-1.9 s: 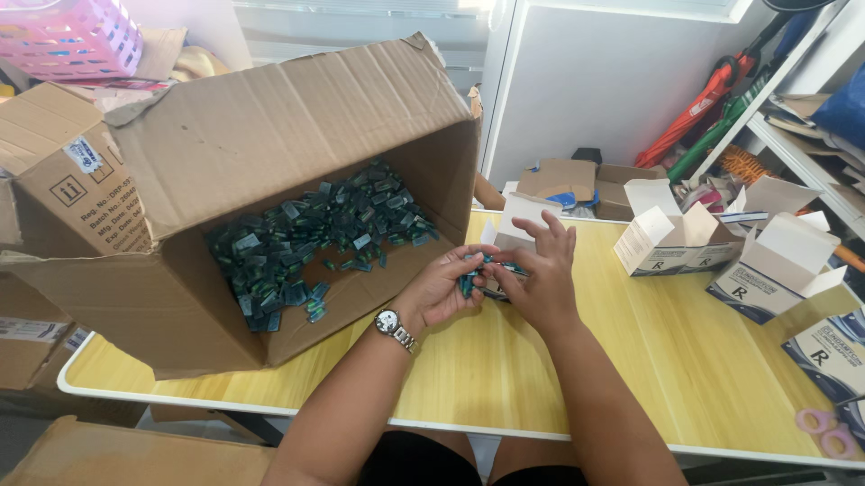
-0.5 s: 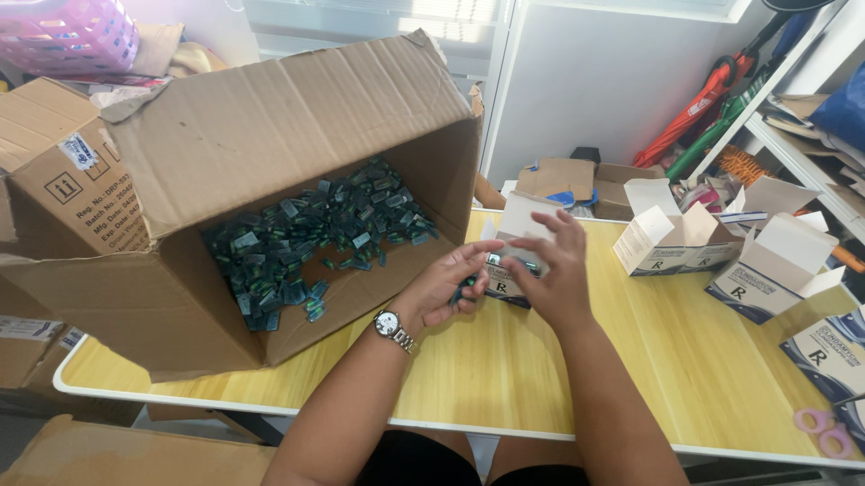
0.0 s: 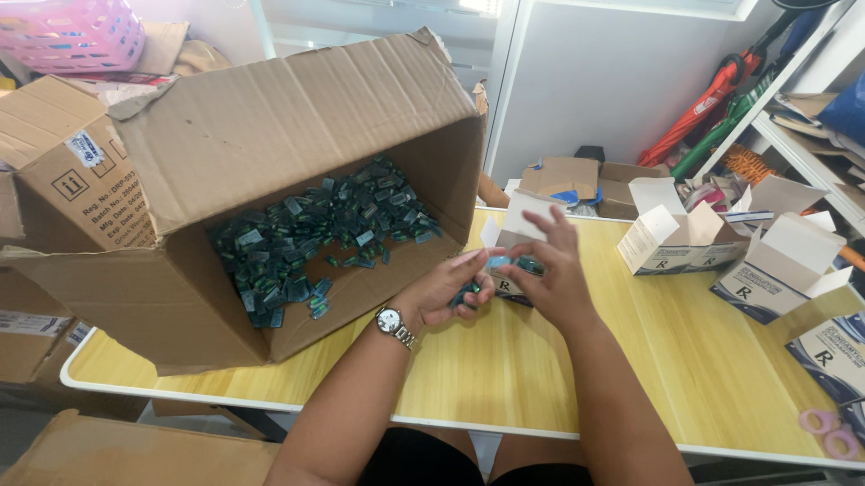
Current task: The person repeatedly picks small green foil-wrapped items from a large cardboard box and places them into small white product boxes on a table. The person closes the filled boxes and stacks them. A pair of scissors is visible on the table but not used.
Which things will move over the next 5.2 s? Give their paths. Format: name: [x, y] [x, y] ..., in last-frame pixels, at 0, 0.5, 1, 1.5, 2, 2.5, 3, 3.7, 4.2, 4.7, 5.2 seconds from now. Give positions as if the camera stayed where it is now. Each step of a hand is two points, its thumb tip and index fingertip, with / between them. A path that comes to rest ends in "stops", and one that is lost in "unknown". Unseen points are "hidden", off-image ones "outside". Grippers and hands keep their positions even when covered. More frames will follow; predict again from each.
handful of green foil packets: [466, 290] [463, 268] [466, 263] hidden hidden hidden hidden hidden hidden hidden hidden
handful of green foil packets: hidden hidden hidden hidden hidden hidden hidden [335, 207] [369, 238] [456, 271] [463, 277]
left hand: [483, 251]/[506, 255] [459, 233]/[473, 234] [471, 242]/[469, 232] [375, 215]/[368, 205] [396, 248]/[382, 217] [410, 253]/[378, 220] [385, 231]/[380, 226] [333, 200]/[336, 205] [350, 203]/[365, 208] [459, 240]/[468, 249] [469, 245]/[476, 262]
right hand: [502, 270]/[512, 255] [466, 299]/[470, 269] [515, 251]/[514, 244] [506, 278]/[512, 265] [566, 253]/[562, 233] [525, 267]/[520, 256] [478, 295]/[467, 290] [478, 293]/[469, 291] [478, 289]/[471, 284] [467, 295]/[472, 272] [507, 266]/[510, 262]

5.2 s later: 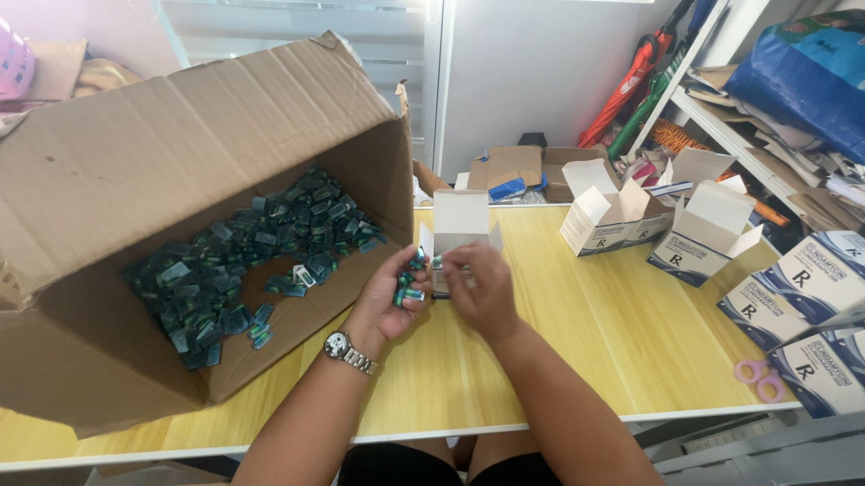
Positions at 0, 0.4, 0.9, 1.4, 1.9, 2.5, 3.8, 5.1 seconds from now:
handful of green foil packets: [409, 279] [411, 281] [413, 292] [414, 299] [410, 292] [402, 286] stops
left hand: [411, 246]/[421, 263] [416, 247]/[420, 262] [422, 254]/[439, 262] [432, 259]/[433, 266] [421, 251]/[428, 264] [415, 254]/[422, 261] [403, 247]/[410, 262] [401, 246]/[403, 267]
right hand: [446, 264]/[448, 259] [454, 251]/[452, 235] [450, 255]/[447, 240] [427, 285]/[429, 264] [439, 267]/[446, 242] [412, 295]/[410, 284] [413, 290]/[413, 279] [398, 313]/[394, 291]

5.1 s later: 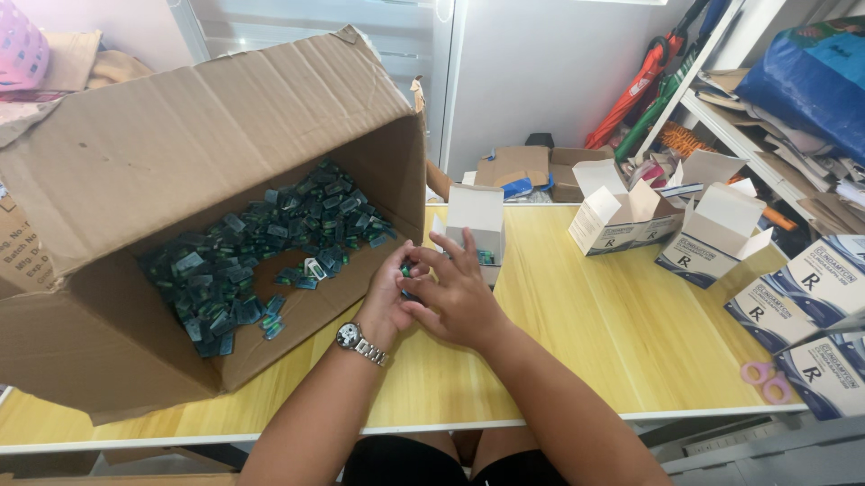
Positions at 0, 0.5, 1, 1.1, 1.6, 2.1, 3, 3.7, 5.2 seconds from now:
handful of green foil packets: [407, 277] [411, 272] [418, 273] [421, 273] [427, 278] [432, 284] hidden hidden hidden
left hand: [409, 241]/[411, 262] [411, 243]/[419, 255] [414, 241]/[423, 258] [417, 240]/[428, 257] [414, 232]/[438, 257] [415, 236]/[453, 247] [378, 229]/[354, 205] [318, 220]/[315, 216] [420, 242]/[429, 245]
right hand: [408, 308]/[403, 285] [418, 287]/[426, 276] [447, 263]/[452, 248] [428, 293]/[431, 267] [460, 253]/[464, 242] [447, 268]/[450, 258] [450, 255]/[476, 220] [450, 256]/[456, 235] [414, 294]/[416, 276]

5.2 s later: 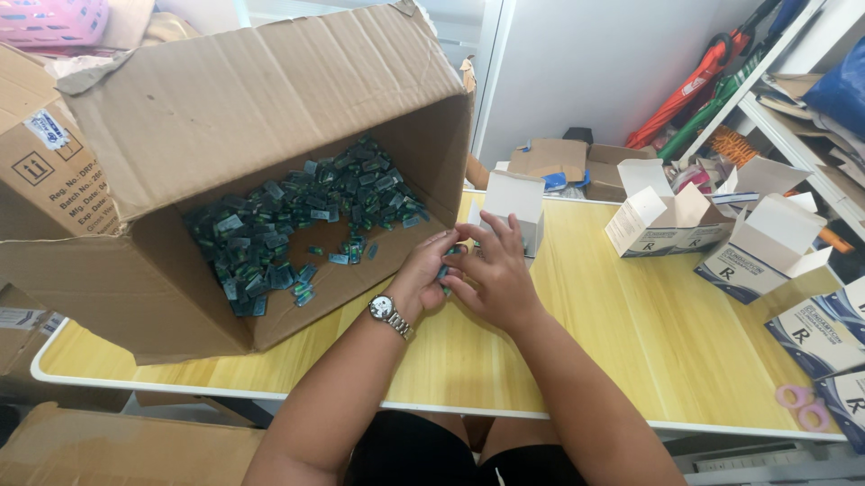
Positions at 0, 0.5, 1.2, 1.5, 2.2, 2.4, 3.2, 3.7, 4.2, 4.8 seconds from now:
handful of green foil packets: [447, 269] [451, 264] [446, 250] [451, 249] [449, 255] [450, 252] [461, 265] [463, 265] [458, 267] [458, 272]
left hand: [455, 229]/[464, 233] [456, 232]/[464, 237] [444, 228]/[454, 230] [452, 235]/[456, 230] [456, 236]/[465, 234] [458, 227]/[464, 236] [468, 231]/[478, 253] [472, 249]/[477, 246] [455, 218]/[479, 248] [449, 211]/[484, 253]
right hand: [447, 281]/[451, 263] [497, 235]/[510, 230] [456, 276]/[457, 267] [507, 234]/[518, 212] [488, 249]/[488, 243] [518, 227]/[521, 223] [466, 271]/[472, 256] [471, 272]/[484, 245] [503, 236]/[510, 217] [473, 266]/[472, 257]

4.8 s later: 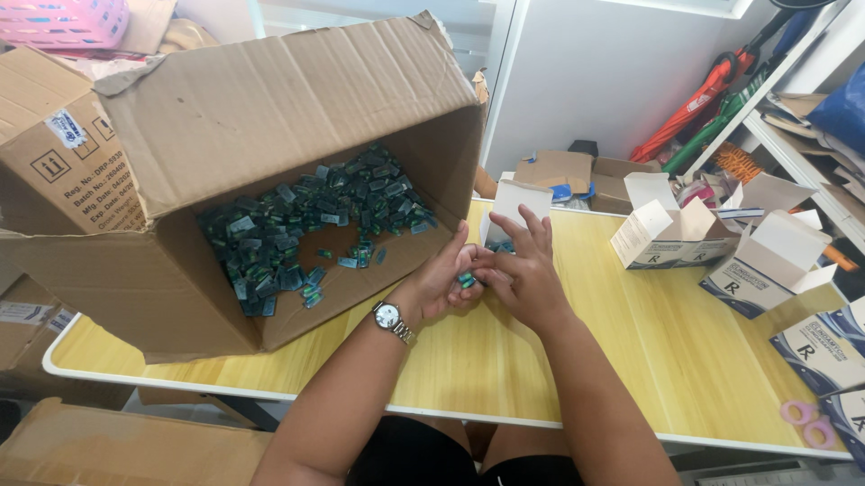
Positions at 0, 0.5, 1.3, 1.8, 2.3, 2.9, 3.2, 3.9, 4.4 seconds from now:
handful of green foil packets: hidden hidden hidden hidden hidden [451, 265] [453, 265] [463, 266] [469, 268]
left hand: [459, 219]/[493, 261] [457, 219]/[496, 263] [433, 212]/[476, 214] [411, 236]/[385, 208] [380, 208]/[375, 204] [454, 229]/[463, 238] [457, 231]/[464, 240] [468, 237]/[473, 249] [478, 236]/[486, 251]
right hand: [481, 273]/[481, 265] [508, 253]/[512, 249] [482, 264]/[496, 244] [498, 252]/[509, 228] [505, 249]/[509, 231] [459, 292]/[464, 263] [457, 292]/[459, 276] [490, 272]/[483, 260] [519, 241]/[521, 235]

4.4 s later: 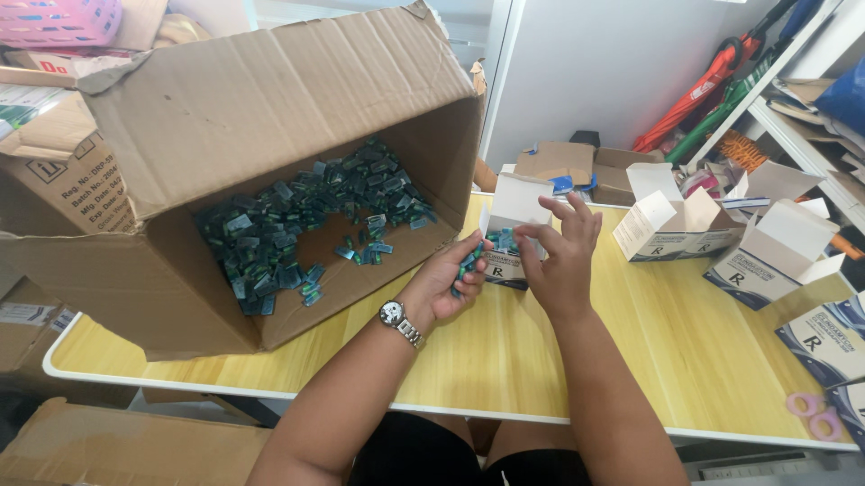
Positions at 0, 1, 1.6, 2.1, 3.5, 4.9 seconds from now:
handful of green foil packets: [468, 266] [465, 278] [466, 282] [465, 281] [466, 285] hidden
left hand: [476, 234]/[484, 248] [467, 224]/[502, 258] [461, 220]/[497, 260] [460, 217]/[498, 260] [453, 221]/[500, 264] unknown
right hand: [518, 238]/[519, 232] [479, 272]/[482, 260] [480, 287]/[484, 259] [487, 278]/[485, 262] [481, 284]/[487, 277] [215, 223]/[230, 193]

